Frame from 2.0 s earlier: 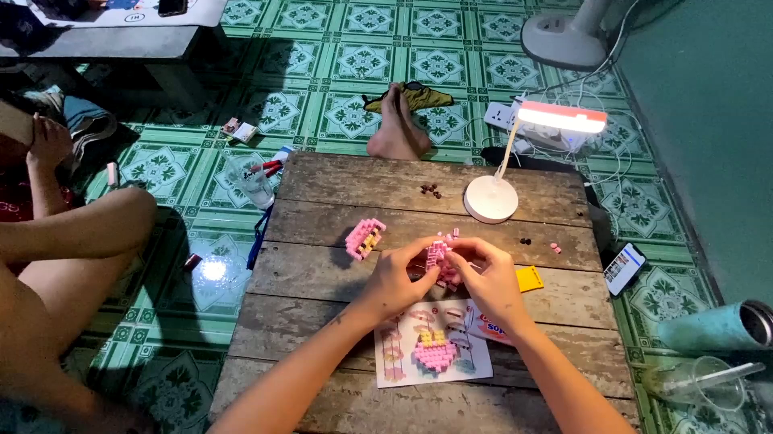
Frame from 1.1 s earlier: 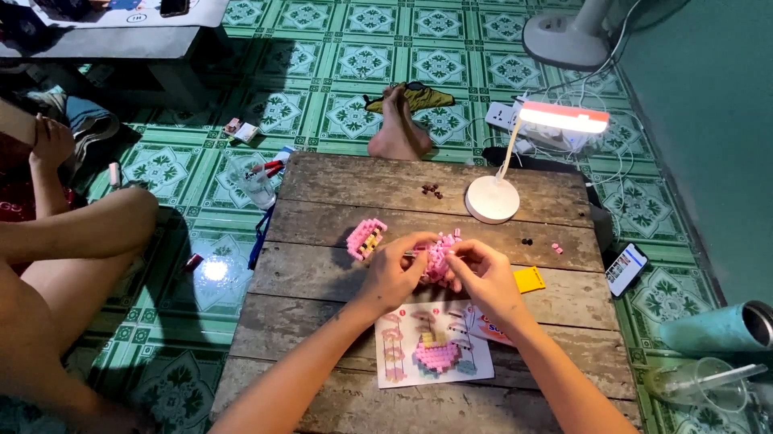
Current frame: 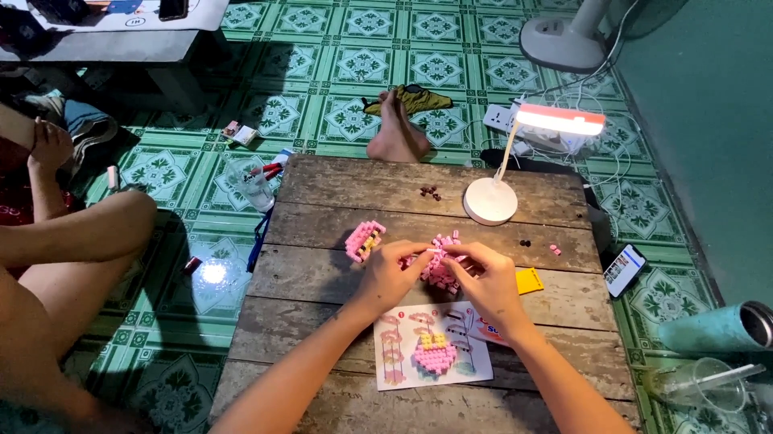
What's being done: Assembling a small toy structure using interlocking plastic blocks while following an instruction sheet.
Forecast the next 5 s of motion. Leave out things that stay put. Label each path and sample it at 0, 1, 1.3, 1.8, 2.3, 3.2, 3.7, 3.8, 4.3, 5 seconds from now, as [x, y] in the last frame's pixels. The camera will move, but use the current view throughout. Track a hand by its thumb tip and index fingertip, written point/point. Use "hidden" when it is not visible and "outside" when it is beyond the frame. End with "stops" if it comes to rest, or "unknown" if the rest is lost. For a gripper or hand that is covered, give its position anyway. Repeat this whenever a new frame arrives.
small pink block section: [435, 252] [426, 251] [430, 246] [437, 255] [425, 248] [419, 234] [431, 245] [431, 244] [423, 240] [419, 241]
left hand: [431, 252]/[435, 248] [410, 256]/[434, 248] [420, 258]/[446, 233] [437, 259]/[443, 249] [429, 252]/[429, 244] [425, 253]/[420, 220] [433, 259]/[434, 227] [432, 259]/[433, 227] [428, 251]/[427, 234] [428, 251]/[425, 240]
right hand: [442, 261]/[441, 247] [445, 269]/[443, 254] [441, 261]/[440, 250] [443, 259]/[442, 247] [433, 272]/[432, 262] [439, 264]/[435, 257] [439, 264]/[437, 256] stops

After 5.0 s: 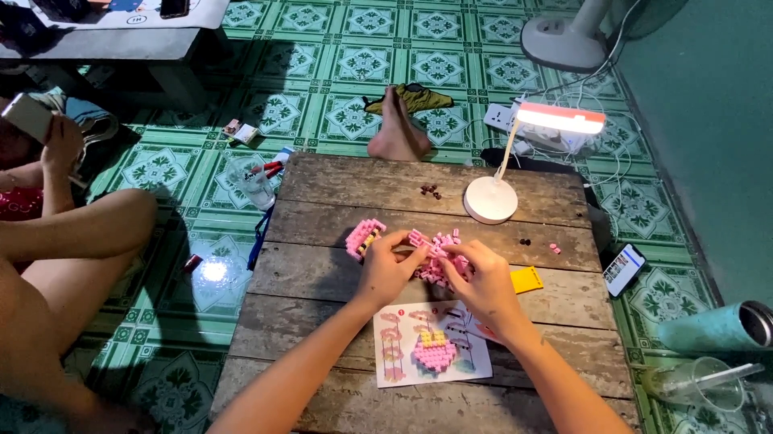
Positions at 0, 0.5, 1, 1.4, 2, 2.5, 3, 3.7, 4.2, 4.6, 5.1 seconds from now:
small pink block section: [419, 240] [428, 252] [431, 255] [418, 247] [431, 253] [423, 248] [431, 252] [431, 245] [431, 248] [435, 250] [427, 246]
left hand: [428, 249]/[425, 239] [430, 254]/[429, 245] [432, 257]/[434, 250] [425, 248]/[427, 239] [435, 257]/[438, 248] [428, 249]/[431, 240] [434, 258]/[435, 245] [429, 251]/[433, 238] [428, 252]/[434, 239] [434, 252]/[437, 241] [428, 250]/[430, 240]
right hand: [443, 260]/[441, 251] [444, 258]/[440, 253] [445, 260]/[441, 259] [432, 278]/[428, 270] [440, 261]/[439, 251] [448, 263]/[438, 256] [443, 257]/[440, 247] [447, 255]/[439, 244] [441, 259]/[435, 251] [440, 257]/[438, 249] [431, 268]/[426, 257]

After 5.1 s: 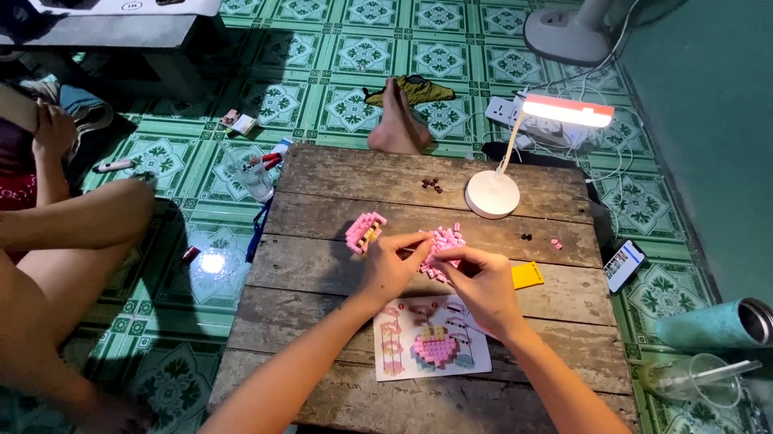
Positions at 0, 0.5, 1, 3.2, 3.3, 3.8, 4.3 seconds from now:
pink block assembly with yellow tabs: [434, 347] [434, 347] [434, 347] [436, 302] [437, 284] [432, 260] [429, 260]
small pink block section: [428, 240] [438, 245] [437, 253] hidden hidden hidden hidden
left hand: [428, 244]/[431, 235] [435, 252]/[438, 242] [441, 254]/[439, 250] [436, 299]/[467, 288] [432, 274]/[448, 247] [426, 271]/[441, 251] [424, 269]/[438, 252]
right hand: [432, 262]/[427, 251] [446, 249]/[441, 241] [451, 252]/[442, 250] [439, 308]/[426, 302] [434, 293]/[433, 276] [437, 267]/[446, 251] [461, 253]/[458, 248]

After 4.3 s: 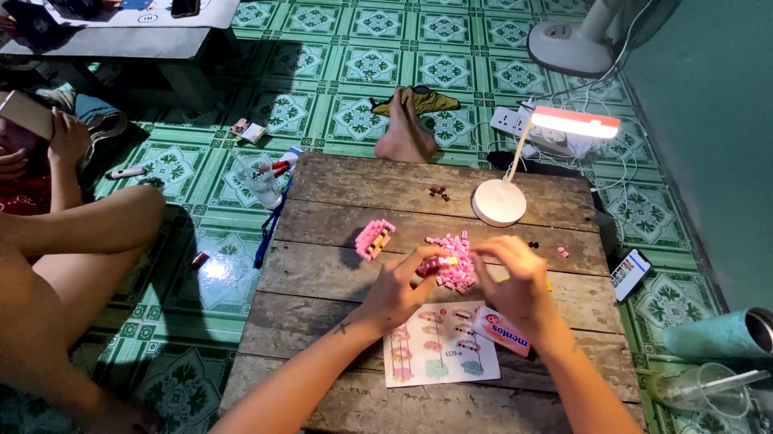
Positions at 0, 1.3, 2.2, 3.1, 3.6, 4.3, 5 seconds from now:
pink block assembly with yellow tabs: [437, 264] [441, 268] [441, 270] [442, 274] [440, 282] [437, 288] [437, 289]
yellow brick separator tool: [547, 285] [486, 271] [476, 274] [473, 271] [470, 276] stops
left hand: [433, 273]/[446, 257] [435, 273]/[448, 262] [432, 274]/[451, 264] [436, 281]/[458, 268] [434, 290]/[451, 278] [437, 294]/[451, 285] [439, 292]/[449, 286]
right hand: [468, 258]/[466, 253] [468, 274]/[460, 267] [463, 277]/[457, 273] [467, 278]/[456, 271] [464, 281]/[454, 277] [461, 285]/[459, 285] [463, 288]/[462, 287]

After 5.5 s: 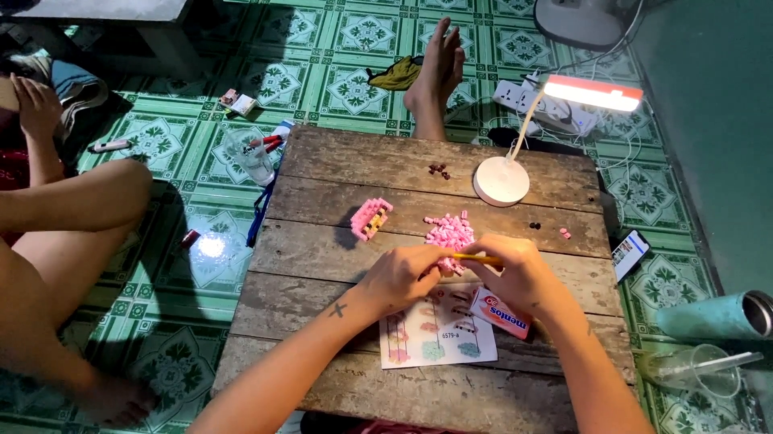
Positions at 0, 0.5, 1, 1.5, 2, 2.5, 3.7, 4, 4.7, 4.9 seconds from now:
pink block assembly with yellow tabs: [444, 264] [439, 252] [443, 247] [432, 235] [414, 219] [428, 231] [443, 247] [448, 257] [448, 252] [451, 248]
yellow brick separator tool: [476, 258] [461, 238] [462, 242] [472, 237] hidden hidden [494, 270] hidden hidden hidden
left hand: [437, 270]/[449, 261] [416, 252]/[452, 236] [427, 254]/[457, 232] [434, 240]/[432, 213] [409, 229]/[405, 197] [426, 243]/[425, 210] [443, 256]/[442, 239] [440, 259]/[441, 246] [435, 247]/[447, 233] [441, 260]/[447, 232]
right hand: [464, 263]/[462, 259] [467, 255]/[452, 250] [446, 258]/[451, 254] [455, 253]/[453, 242] [491, 274]/[492, 257] [464, 248]/[463, 235] [453, 250]/[448, 238] [453, 259]/[449, 249] [459, 250]/[457, 230] [462, 242]/[457, 223]

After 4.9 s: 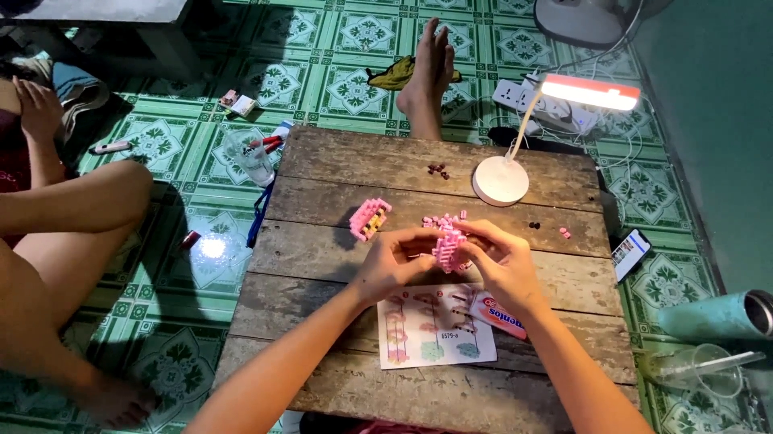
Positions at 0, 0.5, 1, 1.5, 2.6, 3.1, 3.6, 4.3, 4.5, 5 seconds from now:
pink block assembly with yellow tabs: [448, 247] [446, 242] [441, 247] [442, 253] [448, 246] [438, 242] [434, 231] [446, 239] stops
left hand: [438, 259]/[444, 232] [446, 261]/[444, 226] [436, 262]/[437, 231] [438, 268]/[440, 236] [447, 270]/[450, 244] [437, 252]/[431, 229] [419, 229]/[418, 214] [429, 243]/[435, 226] stops
right hand: [459, 241]/[454, 222] [442, 264]/[449, 218] [438, 268]/[444, 228] [438, 272]/[444, 233] [449, 268]/[454, 224] [461, 253]/[463, 223] [463, 234]/[460, 228] [447, 249]/[453, 224] [445, 250]/[446, 228] [444, 254]/[447, 240]

